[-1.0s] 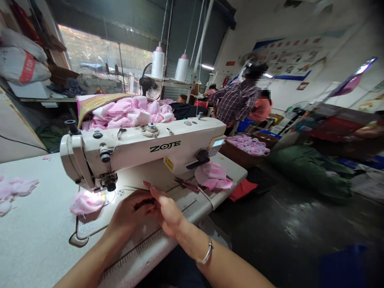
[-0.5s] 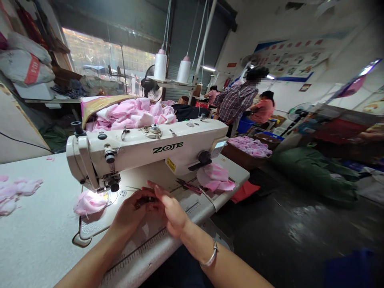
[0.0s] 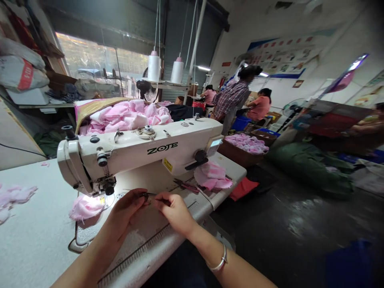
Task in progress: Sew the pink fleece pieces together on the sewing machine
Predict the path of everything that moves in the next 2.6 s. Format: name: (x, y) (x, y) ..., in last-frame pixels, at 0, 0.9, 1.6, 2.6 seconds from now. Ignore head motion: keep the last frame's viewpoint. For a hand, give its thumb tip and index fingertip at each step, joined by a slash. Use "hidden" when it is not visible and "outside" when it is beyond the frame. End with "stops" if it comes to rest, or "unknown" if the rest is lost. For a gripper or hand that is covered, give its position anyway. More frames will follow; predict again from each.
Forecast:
small metal bobbin case with bobbin: (146, 195) (147, 197) (150, 199) (152, 210)
left hand: (145, 198)/(144, 191) (145, 200)/(144, 195) (144, 200)/(145, 195) (152, 203)/(160, 202)
right hand: (153, 203)/(151, 206) (151, 199)/(148, 205) (147, 204)/(143, 196) (153, 206)/(147, 212)

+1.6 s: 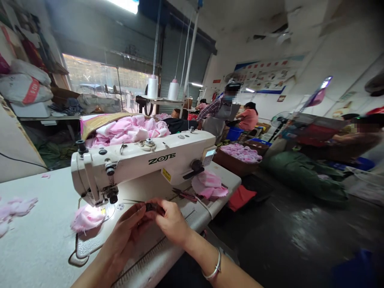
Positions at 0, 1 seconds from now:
small metal bobbin case with bobbin: (151, 207) (153, 218)
left hand: (146, 209)/(146, 204) (153, 211)/(160, 210)
right hand: (148, 213)/(144, 204) (155, 214)/(148, 220)

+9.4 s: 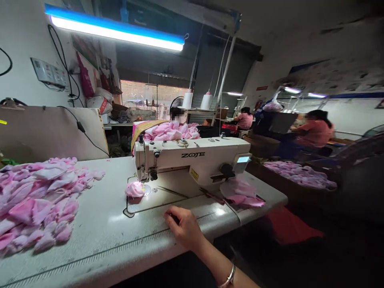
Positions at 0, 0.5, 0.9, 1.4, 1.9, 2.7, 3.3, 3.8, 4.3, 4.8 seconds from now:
right hand: (167, 215)/(166, 220) (166, 216)/(165, 221) (169, 197)/(166, 200) (169, 188)/(168, 187) (159, 190)/(157, 191) (159, 190)/(156, 190) (160, 189)/(156, 189) (159, 187)/(158, 188) stops

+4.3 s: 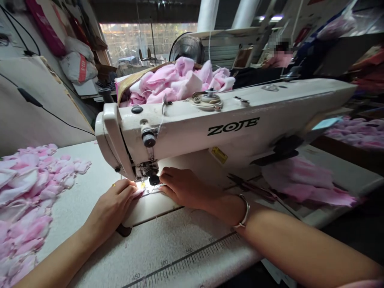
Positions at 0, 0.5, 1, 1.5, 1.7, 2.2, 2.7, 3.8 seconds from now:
left hand: (136, 193)/(141, 191) (138, 201)/(144, 195) (137, 205)/(147, 197) (139, 196)/(142, 193) (136, 192)/(139, 191) (141, 196)/(142, 193) (136, 206)/(141, 202) (137, 196)/(143, 192)
right hand: (161, 187)/(161, 185) (160, 186)/(162, 186) (160, 183)/(160, 185) (163, 179)/(161, 181) (163, 178)/(162, 180) (161, 183)/(161, 183) (159, 185)/(161, 185) (162, 182)/(162, 183)

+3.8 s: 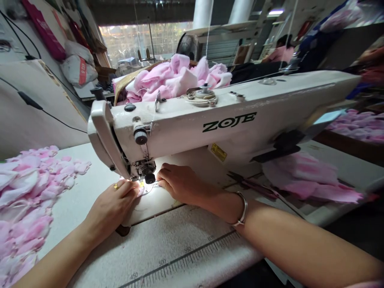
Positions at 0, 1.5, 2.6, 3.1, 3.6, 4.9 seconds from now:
pink fleece piece: (136, 186) (129, 182) (133, 183) (136, 187) (136, 186) (128, 185)
left hand: (136, 196)/(142, 192) (135, 198)/(143, 195) (136, 196)/(138, 194) (135, 190)/(137, 187) (138, 193)/(140, 192) (132, 209)/(145, 195)

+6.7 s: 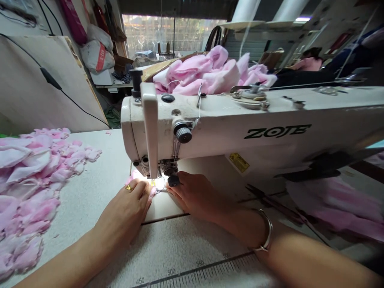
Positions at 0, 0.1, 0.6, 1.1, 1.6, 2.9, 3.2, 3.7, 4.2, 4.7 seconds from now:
pink fleece piece: (143, 181) (142, 181) (142, 178) (140, 178) (139, 177) (144, 183) (141, 184) (138, 186) (140, 185) (142, 189)
left hand: (151, 200)/(153, 192) (151, 198)/(152, 192) (150, 198)/(152, 189) (150, 196)/(151, 191) (147, 196)/(150, 193) (146, 206)/(156, 189) (152, 213)/(158, 194) (151, 217)/(156, 197) (155, 218)/(158, 201) (158, 220)/(160, 202)
right hand: (169, 189)/(173, 190) (169, 187)/(172, 189) (168, 186)/(173, 188) (168, 185)/(172, 188) (172, 183)/(174, 185) (177, 185)/(173, 184) stops

